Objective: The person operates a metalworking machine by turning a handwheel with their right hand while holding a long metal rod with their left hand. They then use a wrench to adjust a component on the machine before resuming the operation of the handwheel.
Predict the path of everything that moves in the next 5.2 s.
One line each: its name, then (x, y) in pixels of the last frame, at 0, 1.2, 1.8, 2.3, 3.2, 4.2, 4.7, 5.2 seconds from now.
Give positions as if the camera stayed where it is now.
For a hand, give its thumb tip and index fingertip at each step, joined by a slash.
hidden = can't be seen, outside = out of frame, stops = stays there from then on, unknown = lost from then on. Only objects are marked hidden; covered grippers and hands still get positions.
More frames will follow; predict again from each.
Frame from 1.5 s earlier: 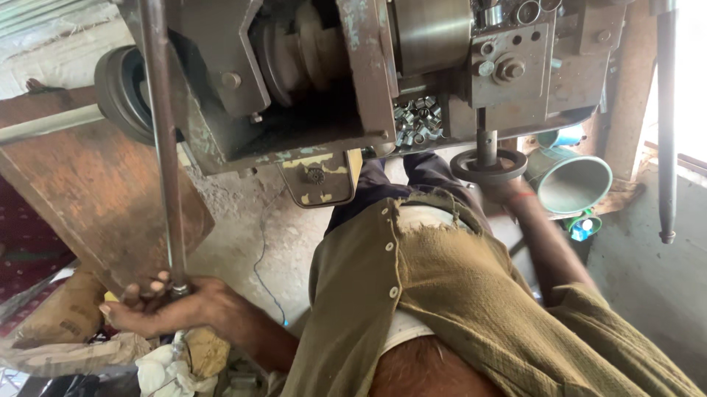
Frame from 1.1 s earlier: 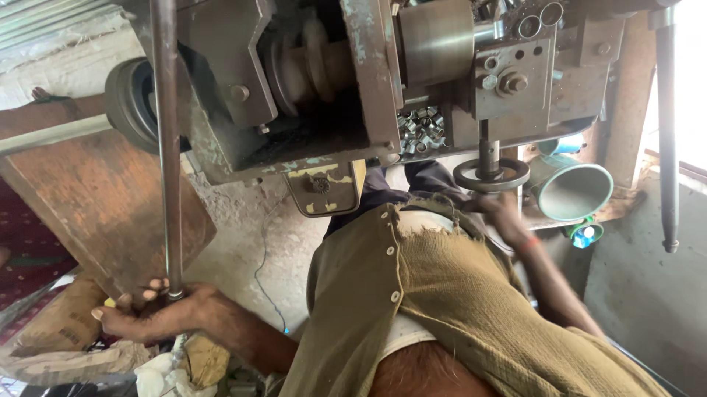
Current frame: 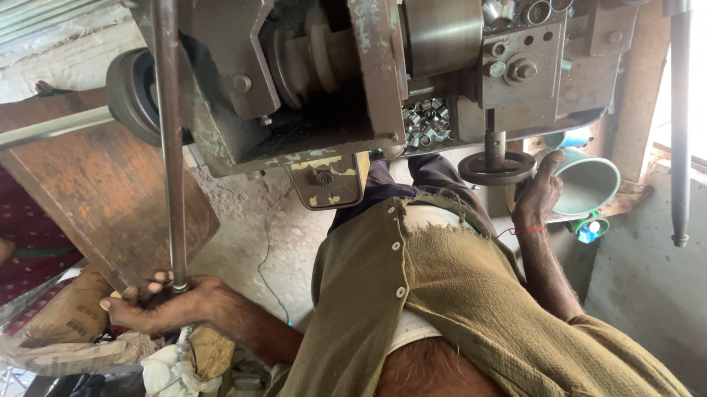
long steel lever rod: (171, 138) (171, 136) (171, 136) (171, 135) (168, 135) (189, 138) (169, 132) (173, 133)
left hand: (105, 308)/(131, 294) (99, 310)/(125, 294) (104, 307)/(130, 291) (104, 307)/(126, 293) (102, 307)/(126, 293) (150, 308)/(171, 292) (101, 310)/(127, 294) (103, 308)/(134, 296)
right hand: (563, 154)/(522, 181) (473, 193)/(471, 188) (548, 165)/(512, 168) (563, 157)/(516, 173) (476, 196)/(469, 204) (465, 176)/(469, 171) (477, 195)/(469, 197) (499, 176)/(486, 191)

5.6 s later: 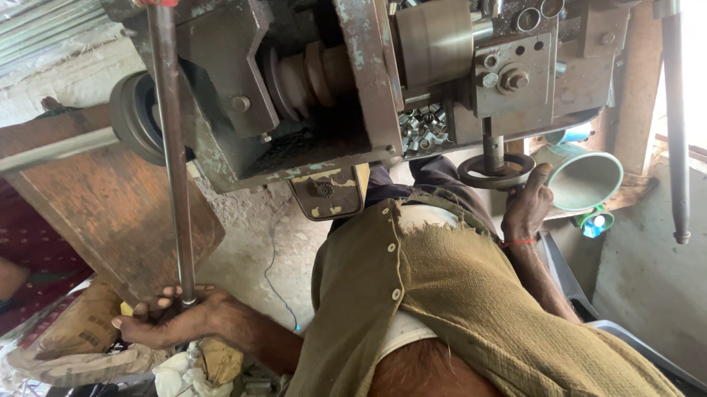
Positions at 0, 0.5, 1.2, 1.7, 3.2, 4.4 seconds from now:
dark metal handwheel: (496, 171) (497, 170) (497, 171) (493, 168) (489, 170) (482, 171)
long steel lever rod: (175, 151) (174, 152) (172, 152) (167, 152) (189, 158) (171, 143)
left hand: (114, 325)/(142, 311) (113, 325)/(141, 313) (115, 324)/(143, 311) (115, 329)/(132, 312) (160, 319)/(177, 308) (152, 304)/(170, 294)
right hand: (554, 169)/(509, 181) (562, 165)/(524, 190) (518, 173)/(506, 198) (485, 201)/(475, 201) (514, 183)/(500, 188) (498, 185)/(491, 196)

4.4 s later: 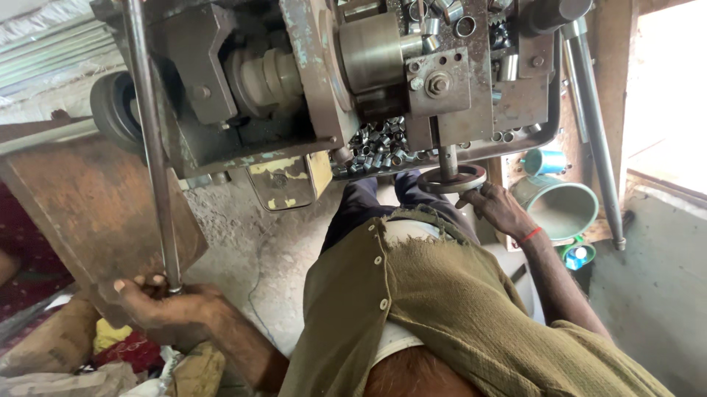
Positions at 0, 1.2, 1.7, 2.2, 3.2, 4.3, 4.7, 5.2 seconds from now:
dark metal handwheel: (452, 179) (439, 196) stops
long steel lever rod: (152, 138) (158, 161) (148, 154) (149, 149) (154, 148) stops
left hand: (117, 287)/(137, 281) (138, 276)/(151, 271) (136, 280)/(154, 271) (131, 274)/(147, 267) (136, 275)/(156, 270) (143, 276)/(161, 270) stops
right hand: (468, 193)/(464, 205) (506, 79)/(494, 65) (525, 155)/(539, 147) (511, 144)/(512, 142) (499, 71)/(514, 47) (488, 35)/outside (525, 31)/outside (489, 38)/outside

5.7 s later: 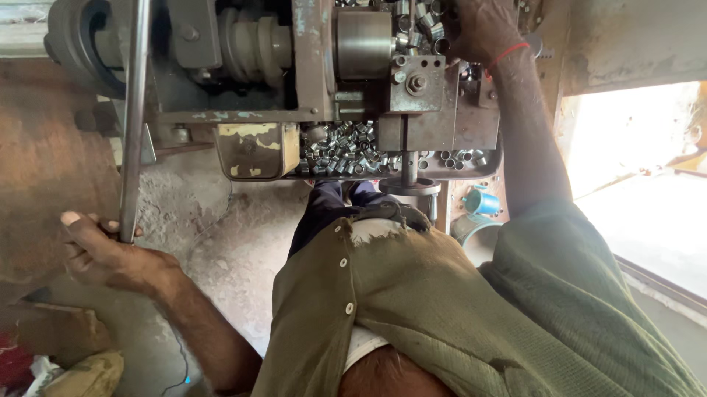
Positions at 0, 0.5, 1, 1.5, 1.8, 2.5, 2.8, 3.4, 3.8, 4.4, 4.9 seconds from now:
long steel lever rod: (136, 99) (139, 105) (139, 109) (151, 121) (141, 126) (86, 115) (109, 82) (104, 141) (121, 155) (132, 163) (139, 170)
steel feed lever with round hub: (535, 83) (535, 83) (535, 83) (535, 83) (535, 83) (517, 112) (518, 107) (507, 134) (502, 147) (507, 168) (527, 163)
left hand: (69, 218)/(101, 229) (77, 219)/(110, 229) (76, 220)/(108, 229) (86, 217)/(115, 223) (84, 238)/(99, 234) (88, 239)/(115, 252) (120, 208)/(138, 211) (147, 224)/(152, 217) (148, 232)/(154, 224) (148, 215)/(155, 198) (147, 215)/(156, 189)
right hand: (453, 62)/(455, 7) (418, 33)/(413, 15) (424, 18)/(407, 7) (464, 34)/(460, 11) (530, 100)/(562, 70) (514, 87)/(489, 109) (507, 94)/(496, 119) (488, 114)/(490, 121) (496, 151)/(504, 163) (513, 171)/(510, 171) (533, 179)/(568, 147)

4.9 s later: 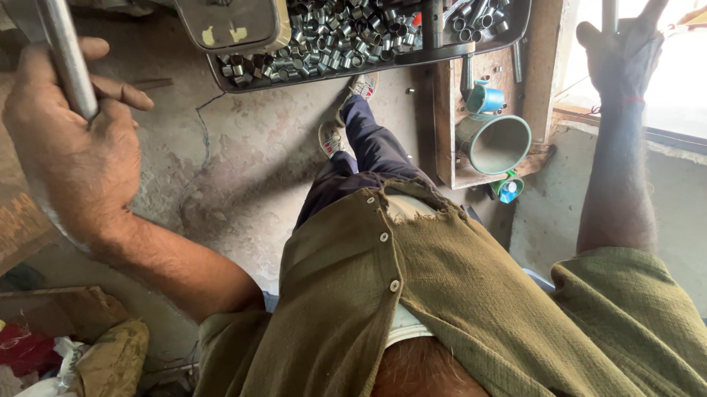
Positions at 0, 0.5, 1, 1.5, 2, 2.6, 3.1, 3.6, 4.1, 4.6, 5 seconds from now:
long steel lever rod: (60, 28) outside outside hidden hidden hidden outside outside (71, 4) (123, 16) outside
steel feed lever with round hub: (610, 11) (601, 18) outside outside outside outside outside (585, 6) stops
left hand: (97, 107)/(99, 63) (109, 100)/(104, 61) (116, 95)/(58, 53) outside unknown
right hand: (598, 46)/outside (578, 48)/(660, 3) (536, 49)/(552, 39) (481, 58)/(483, 42) (455, 65)/(460, 52) (487, 61)/(500, 53) (558, 24)/(538, 33) (468, 45)/(471, 40) (470, 57)/(470, 57) (484, 35)/(473, 39) outside

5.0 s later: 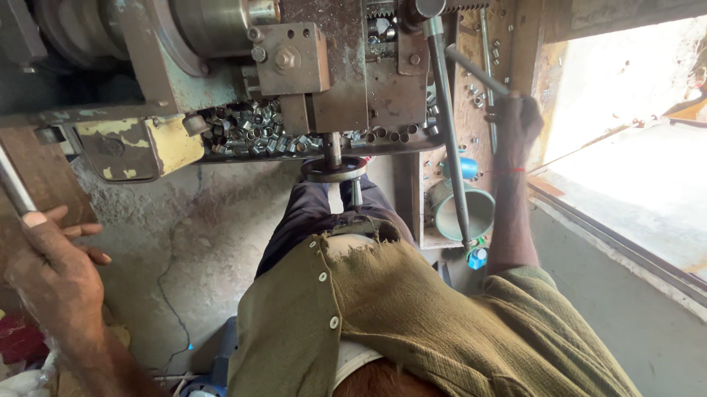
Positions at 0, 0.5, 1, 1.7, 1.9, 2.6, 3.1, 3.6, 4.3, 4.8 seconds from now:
long steel lever rod: (9, 176) (9, 168) (6, 167) (7, 163) (2, 158) (7, 164) (7, 165) (22, 116) (5, 137) outside
short steel rod tool: (481, 73) (479, 44) (458, 42) (421, 40) (459, 40) (470, 83) (436, 111) hidden hidden hidden
left hand: (35, 217)/(68, 214) (40, 216)/(73, 214) (39, 213)/(71, 216) (42, 214)/(71, 216) (40, 215)/(68, 216) (38, 215)/(69, 214) (46, 216)/(79, 214) (66, 202)/(99, 195) (116, 229)/(112, 198) (102, 239)/(100, 205)
right hand: (516, 96)/(505, 95) (524, 42)/(510, 49) (487, 33)/(479, 38) (451, 47)/(442, 39) (480, 32)/(472, 31) (492, 86)/(480, 85) (432, 135)/(435, 126) (438, 152)/(441, 144) (411, 176)/(413, 167) (384, 217)/(392, 210)

